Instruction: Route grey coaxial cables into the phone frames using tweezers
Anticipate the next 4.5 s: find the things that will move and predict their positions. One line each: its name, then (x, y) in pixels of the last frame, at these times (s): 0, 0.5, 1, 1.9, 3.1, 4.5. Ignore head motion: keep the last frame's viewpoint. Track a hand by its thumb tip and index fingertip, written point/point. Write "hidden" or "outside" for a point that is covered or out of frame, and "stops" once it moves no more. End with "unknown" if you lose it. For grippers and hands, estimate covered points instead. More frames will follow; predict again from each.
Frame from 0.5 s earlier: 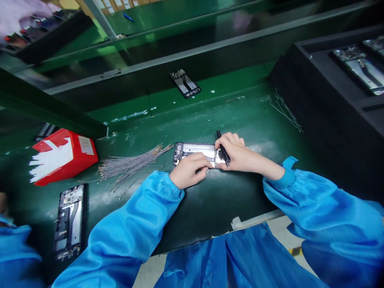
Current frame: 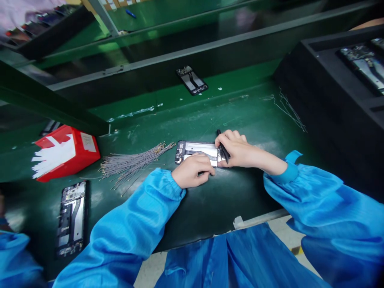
black tweezers: (223, 147) (223, 150) (217, 150) (227, 124) (213, 159) (219, 152)
black and silver phone frame: (202, 154) (201, 155) (199, 155) (202, 122) (210, 84) (210, 84)
black and silver phone frame: (191, 80) (191, 80) (191, 80) (191, 80) (221, 154) (216, 156)
left hand: (208, 171)/(214, 177) (206, 164)/(211, 166) (206, 163)/(211, 166) (168, 158)/(167, 141) (188, 159)/(196, 152) (197, 161)/(195, 165)
right hand: (218, 163)/(218, 148) (217, 163)/(217, 151) (218, 162)/(214, 151) (219, 136)/(220, 126) (212, 168)/(210, 170) (208, 157)/(206, 157)

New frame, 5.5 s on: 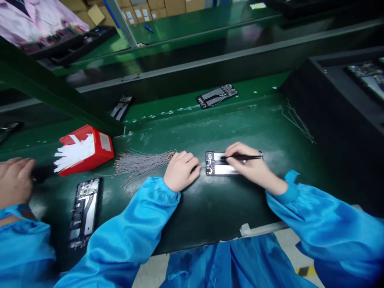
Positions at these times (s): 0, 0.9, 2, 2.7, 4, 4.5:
black tweezers: (241, 158) (261, 166) (260, 167) (257, 168) (254, 180) (239, 164)
black and silver phone frame: (234, 163) (213, 159) stops
left hand: (201, 166)/(198, 168) (217, 168)/(214, 164) (218, 177)/(216, 178) (223, 174)/(220, 176) (222, 174)/(220, 175) (224, 168)/(224, 169)
right hand: (233, 157)/(232, 158) (247, 170)/(242, 166) (244, 172)/(243, 170) (242, 173)/(241, 171) (241, 179)/(239, 181) (234, 171)/(229, 163)

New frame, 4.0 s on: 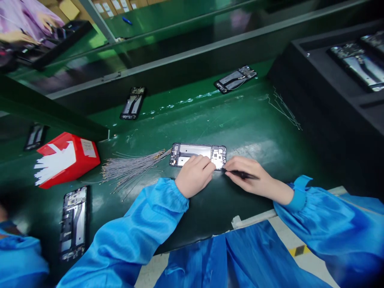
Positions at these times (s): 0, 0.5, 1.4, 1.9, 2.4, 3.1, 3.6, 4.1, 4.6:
black tweezers: (241, 174) (228, 158) (226, 157) (225, 156) (225, 155) (223, 155) (220, 154) (218, 152) (213, 152)
black and silver phone frame: (198, 156) (198, 157) (198, 157) (197, 155) (197, 154) (196, 155) (195, 155) (193, 156) (190, 157)
left hand: (212, 169)/(210, 171) (213, 164)/(214, 165) (211, 174)/(218, 173) (211, 171)/(218, 170) (211, 174)/(218, 173) (202, 168)/(211, 170) (202, 169)/(211, 170) stops
right hand: (230, 174)/(227, 175) (223, 166)/(217, 158) (224, 165)/(217, 156) (224, 165)/(217, 156) (224, 165)/(216, 156) (221, 166)/(216, 156) (219, 166)/(214, 155) (212, 166)/(212, 153) (212, 166)/(209, 152)

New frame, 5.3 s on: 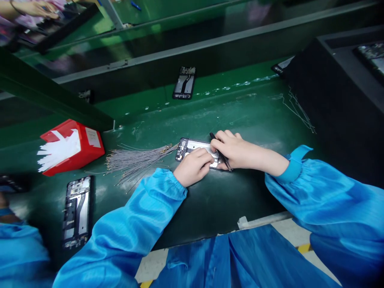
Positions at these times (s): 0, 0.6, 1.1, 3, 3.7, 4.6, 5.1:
black tweezers: (221, 153) (216, 150) (229, 142) hidden (213, 150) (215, 148) (214, 153)
black and silver phone frame: (202, 154) (201, 153) (209, 142) (282, 46) stops
black and silver phone frame: (185, 82) (185, 82) (185, 82) hidden (211, 145) stops
left hand: (209, 163)/(213, 165) (208, 166)/(213, 171) (197, 161)/(204, 160) (183, 156)/(189, 147) (193, 158)/(192, 162) stops
right hand: (217, 163)/(215, 151) (220, 164)/(213, 152) (223, 155)/(224, 143) unknown

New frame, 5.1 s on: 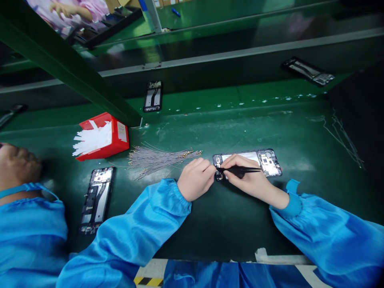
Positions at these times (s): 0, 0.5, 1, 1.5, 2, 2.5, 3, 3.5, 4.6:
black tweezers: (239, 170) (234, 174) (294, 162) (287, 184) (290, 188) (289, 185) (289, 187) (291, 187) (264, 174)
black and silver phone frame: (247, 165) (249, 167) (249, 170) (237, 171) (241, 171) (239, 170) (239, 171) stops
left hand: (215, 172)/(211, 175) (214, 171)/(210, 174) (221, 186)/(217, 190) (245, 185)/(241, 187) (248, 182)/(253, 182) (250, 183)/(245, 189) (252, 185)/(245, 190) (253, 185)/(245, 190) (248, 180)/(245, 182)
right hand: (227, 172)/(225, 171) (225, 174)/(224, 175) (278, 164)/(278, 165) (269, 187)/(271, 184) (269, 187)/(267, 187) (269, 187)/(268, 185) (268, 188)/(267, 187) (268, 187)/(268, 186) (255, 181)/(250, 168)

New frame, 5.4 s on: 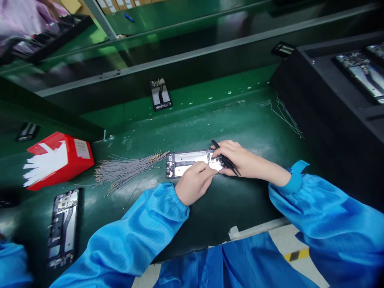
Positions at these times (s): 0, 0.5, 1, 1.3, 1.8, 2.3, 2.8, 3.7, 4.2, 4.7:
black tweezers: (226, 159) (226, 160) (219, 156) (221, 156) (219, 154) (218, 154) (214, 154) (210, 159) stops
left hand: (213, 174)/(218, 174) (213, 174)/(219, 173) (215, 177)/(219, 176) (206, 175)/(213, 174) (204, 173)/(213, 175) (203, 174)/(211, 175) (204, 176)/(209, 178) (201, 171)/(203, 175) stops
right hand: (221, 170)/(214, 159) (222, 168)/(215, 160) (222, 167)/(212, 158) (223, 167)/(214, 157) (220, 168)/(212, 157) (216, 168)/(211, 156) (211, 169)/(207, 155) (209, 166)/(203, 159) stops

